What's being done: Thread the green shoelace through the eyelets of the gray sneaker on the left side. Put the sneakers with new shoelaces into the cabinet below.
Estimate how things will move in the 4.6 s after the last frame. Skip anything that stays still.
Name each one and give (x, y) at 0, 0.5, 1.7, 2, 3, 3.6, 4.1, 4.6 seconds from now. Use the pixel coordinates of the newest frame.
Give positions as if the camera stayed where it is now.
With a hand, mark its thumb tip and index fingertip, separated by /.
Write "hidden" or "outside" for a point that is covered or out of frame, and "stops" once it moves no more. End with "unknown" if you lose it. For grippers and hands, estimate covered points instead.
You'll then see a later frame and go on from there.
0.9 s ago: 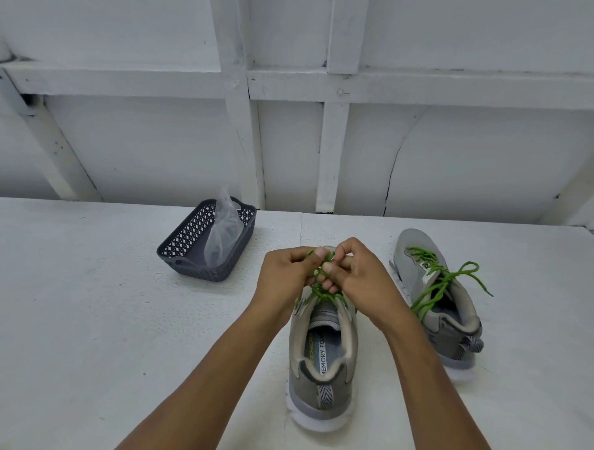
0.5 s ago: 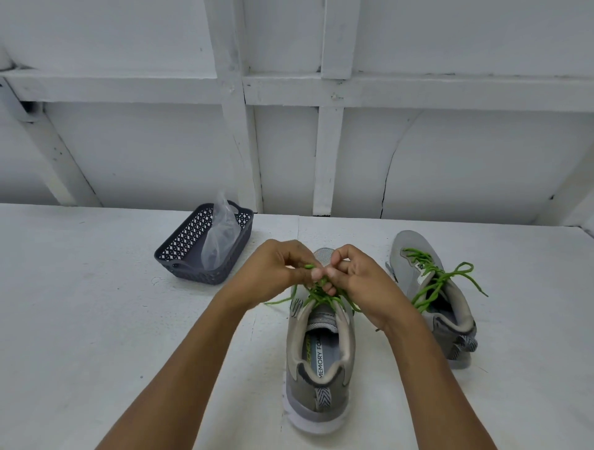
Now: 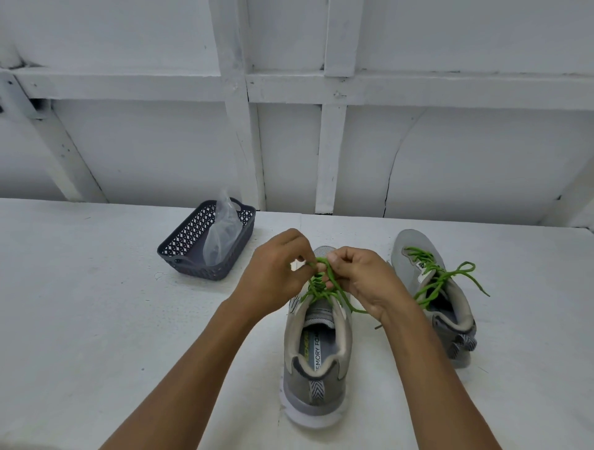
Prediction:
gray sneaker: (316, 345) (316, 345) (317, 387) outside outside outside (295, 406) (299, 413)
gray sneaker: (433, 295) (433, 295) (401, 391) outside outside outside (329, 408) (332, 409)
green shoelace: (322, 284) (323, 291) (326, 356) outside outside (301, 444) (298, 394) (303, 398)
left hand: (321, 265)/(308, 263) (287, 309)/(284, 322) (347, 447)/(326, 448) outside outside outside (312, 421)/(304, 403) (313, 427)/(302, 402)
right hand: (327, 255)/(324, 265) (365, 267)/(367, 285) outside/(411, 427) outside outside outside (325, 421)/(329, 407) (321, 430)/(340, 401)

